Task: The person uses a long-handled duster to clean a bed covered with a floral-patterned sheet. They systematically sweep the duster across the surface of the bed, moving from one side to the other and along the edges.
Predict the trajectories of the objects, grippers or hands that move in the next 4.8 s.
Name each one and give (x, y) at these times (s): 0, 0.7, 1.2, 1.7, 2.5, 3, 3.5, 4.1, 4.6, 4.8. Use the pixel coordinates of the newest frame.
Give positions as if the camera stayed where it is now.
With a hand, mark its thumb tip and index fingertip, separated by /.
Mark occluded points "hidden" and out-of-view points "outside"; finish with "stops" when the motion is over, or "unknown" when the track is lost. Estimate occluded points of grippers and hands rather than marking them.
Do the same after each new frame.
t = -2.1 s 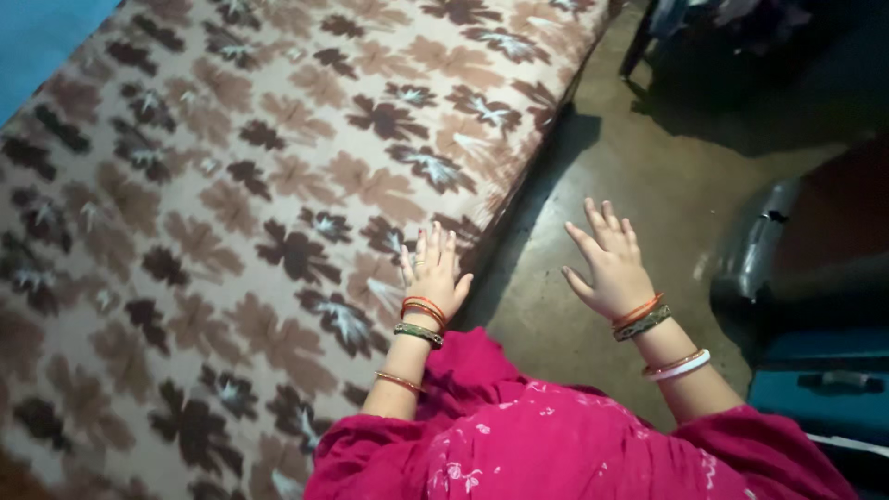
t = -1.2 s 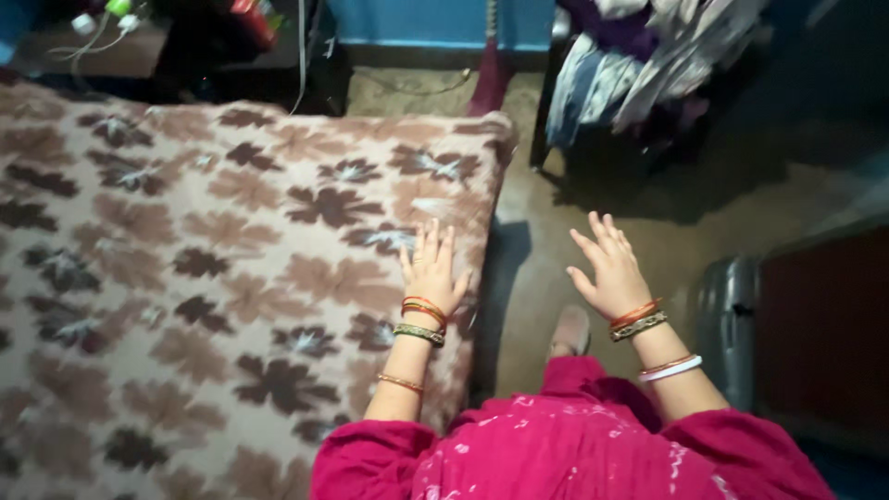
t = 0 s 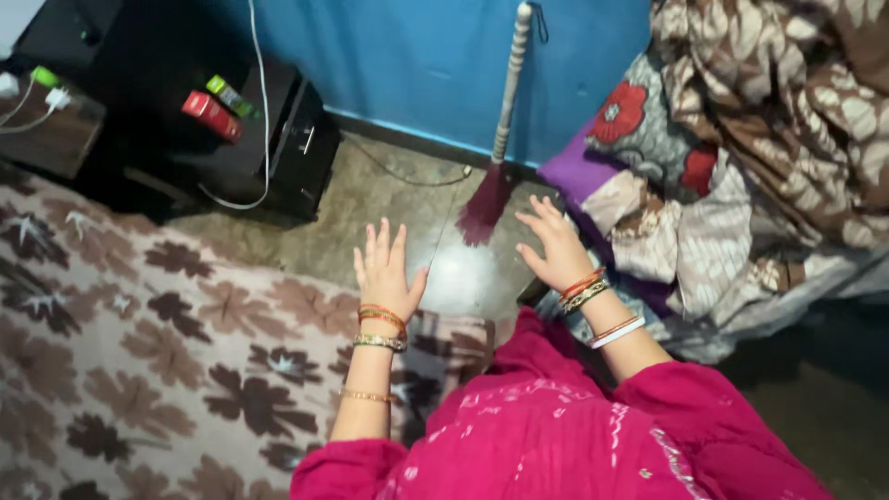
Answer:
pink duster with white handle: (504, 128) (504, 128) (482, 172) (422, 225) (368, 293) (393, 430) (428, 487) outside (537, 418) (493, 455)
left hand: (425, 270)/(400, 226) (416, 155)/(394, 121) (421, 174)/(401, 144) (422, 215)/(406, 195) (413, 361)/(414, 354) outside/(420, 487) outside outside outside outside
right hand: (520, 249)/(519, 216) (549, 50)/(529, 62) (495, 112)/(475, 125) (435, 176)/(398, 177) (443, 434)/(423, 410) outside outside outside outside outside

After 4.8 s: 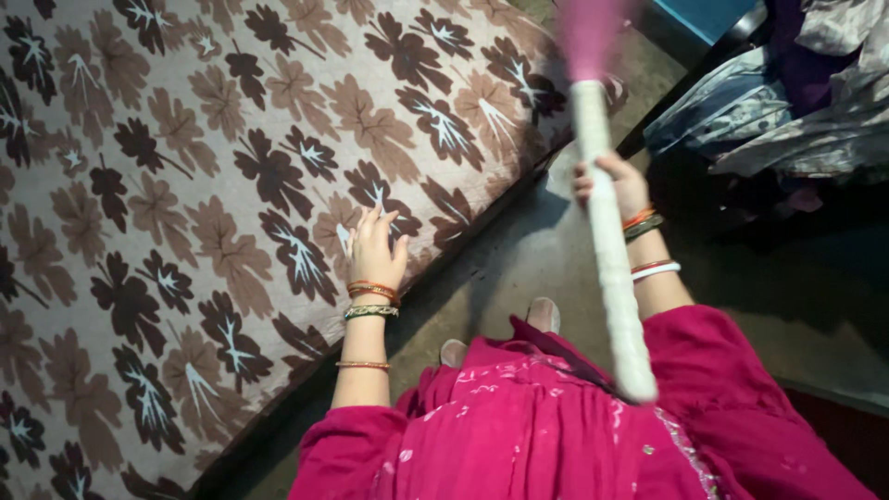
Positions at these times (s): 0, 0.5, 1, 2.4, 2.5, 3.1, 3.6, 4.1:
pink duster with white handle: (599, 160) (496, 205) (459, 177) (448, 42) (464, 16) (266, 130) outside (276, 135)
left hand: (405, 239)/(394, 213) (405, 236)/(394, 210) (372, 227)/(355, 197) (323, 125)/(305, 96) (310, 131)/(293, 102) (269, 138)/(249, 112) (275, 146)/(257, 119) (316, 137)/(299, 104)
right hand: (602, 160)/(590, 151) (528, 206)/(502, 205) (479, 182)/(457, 195) (464, 42)/(449, 57) (468, 17)/(454, 29) (326, 122)/(311, 131) (402, 29)/(408, 8) (330, 159)/(318, 145)

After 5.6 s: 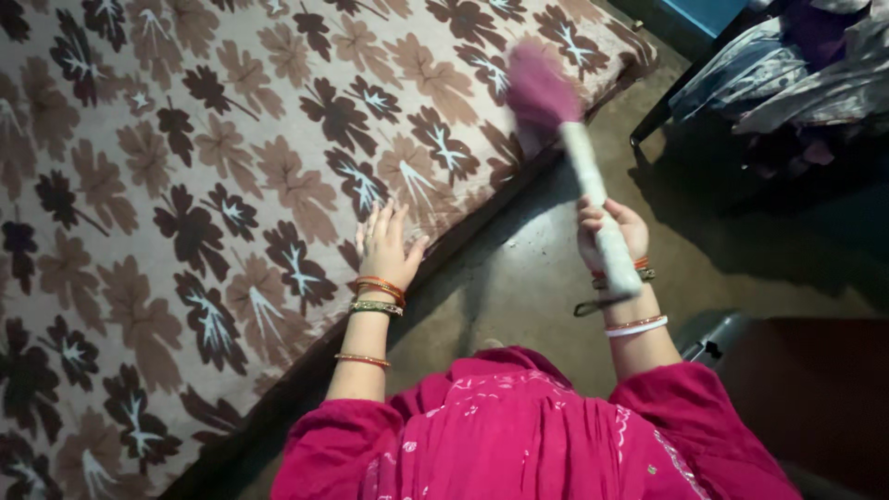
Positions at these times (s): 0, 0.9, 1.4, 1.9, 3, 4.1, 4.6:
pink duster with white handle: (579, 157) (304, 361) (523, 352) outside outside outside (86, 430)
left hand: (425, 239)/(404, 206) (289, 376)/(271, 347) (301, 424)/(277, 392) (263, 494)/(224, 475) outside outside outside
right hand: (606, 198)/(585, 194) (368, 403)/(349, 382) (509, 413)/(518, 382) outside outside outside (154, 455)/(140, 425)

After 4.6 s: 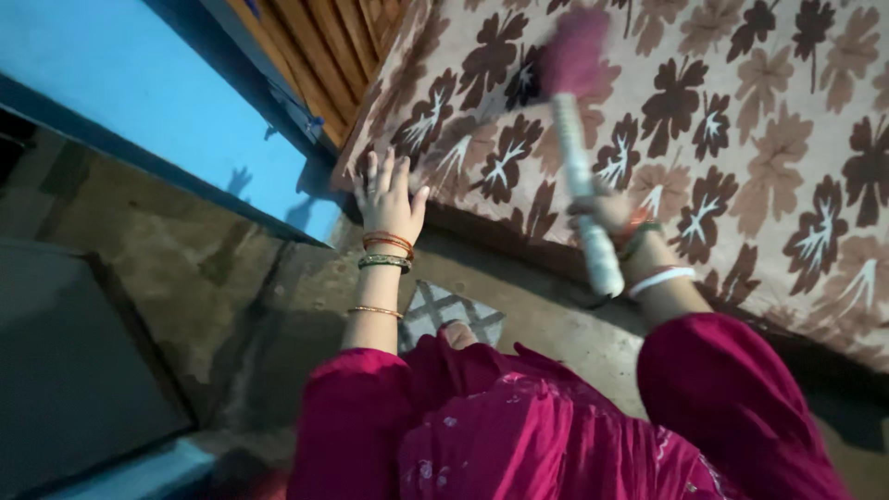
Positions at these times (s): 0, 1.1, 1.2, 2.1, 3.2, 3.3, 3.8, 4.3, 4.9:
pink duster with white handle: (572, 146) (564, 185) (534, 216) outside outside outside (766, 154) outside (579, 60)
left hand: (425, 190)/(406, 161) (494, 213)/(472, 183) (505, 210)/(486, 175) (659, 216)/(658, 180) (805, 120)/(818, 83) (798, 130)/(812, 93) (780, 166)/(791, 125) (713, 156)/(717, 117) (552, 25)/outside
right hand: (575, 208)/(579, 180) (583, 265)/(581, 226) (592, 285)/(567, 247) outside outside outside (819, 237)/(796, 199) (888, 212)/(887, 185) (633, 120)/(613, 100)

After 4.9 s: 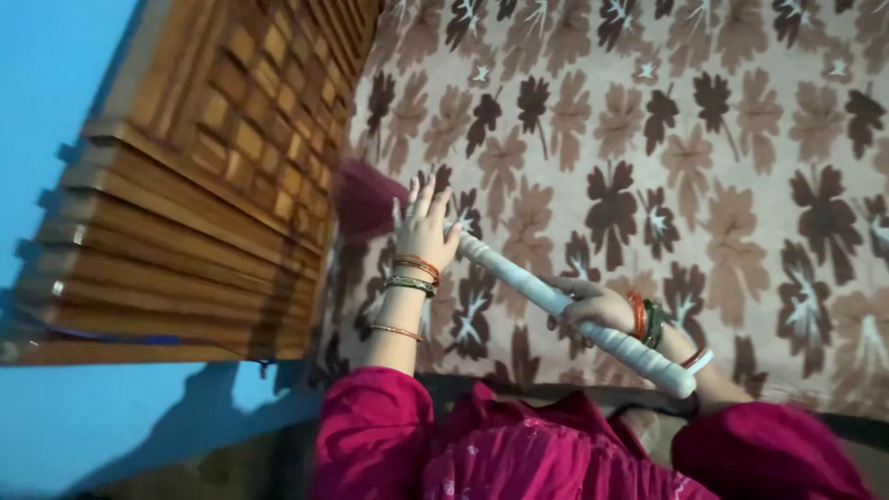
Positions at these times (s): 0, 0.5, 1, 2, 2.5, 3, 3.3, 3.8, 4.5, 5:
pink duster with white handle: (493, 261) (496, 187) (525, 193) (594, 40) (535, 9) outside outside outside outside outside
left hand: (457, 228)/(447, 191) (396, 229)/(384, 196) (400, 188)/(388, 156) outside outside outside outside outside outside outside
right hand: (563, 317)/(539, 283) (522, 258)/(529, 213) (601, 211)/(592, 191) (635, 41)/(613, 30) (569, 13)/(555, 1) outside outside outside outside outside

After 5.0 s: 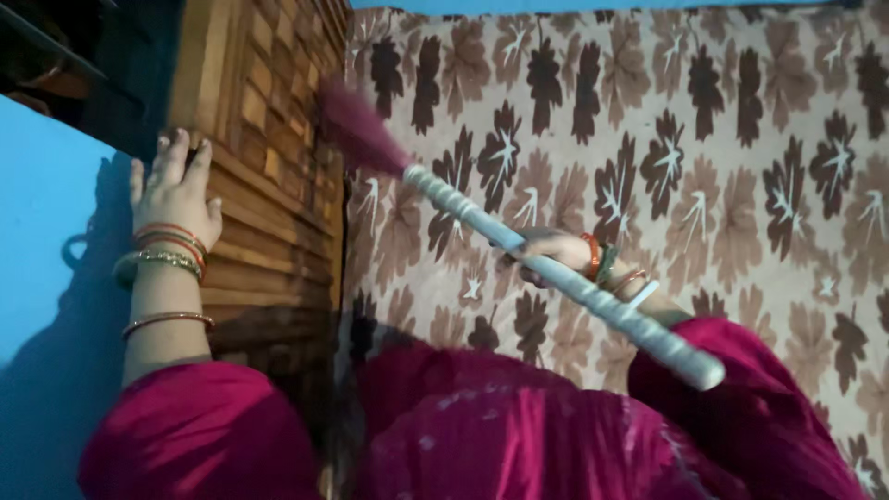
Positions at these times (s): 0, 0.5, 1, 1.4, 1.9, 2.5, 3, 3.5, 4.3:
pink duster with white handle: (486, 226) (533, 248) (518, 254) (573, 214) (584, 225) (563, 259) (562, 193) (617, 211) (554, 150)
left hand: (217, 201)/(204, 141) (394, 197)/(384, 157) (476, 237)/(482, 197) (529, 249)/(530, 213) (602, 271)/(568, 237) (548, 237)/(541, 228) (554, 244)/(552, 227) (545, 202)/(558, 185) (516, 192)/(526, 155)
right hand: (517, 251)/(504, 256) (532, 255)/(534, 236) (541, 277)/(530, 248) (554, 243)/(584, 206) (565, 250)/(581, 245) (568, 227)/(545, 220) (552, 186)/(541, 194) (581, 194)/(576, 198) (529, 201)/(543, 182)

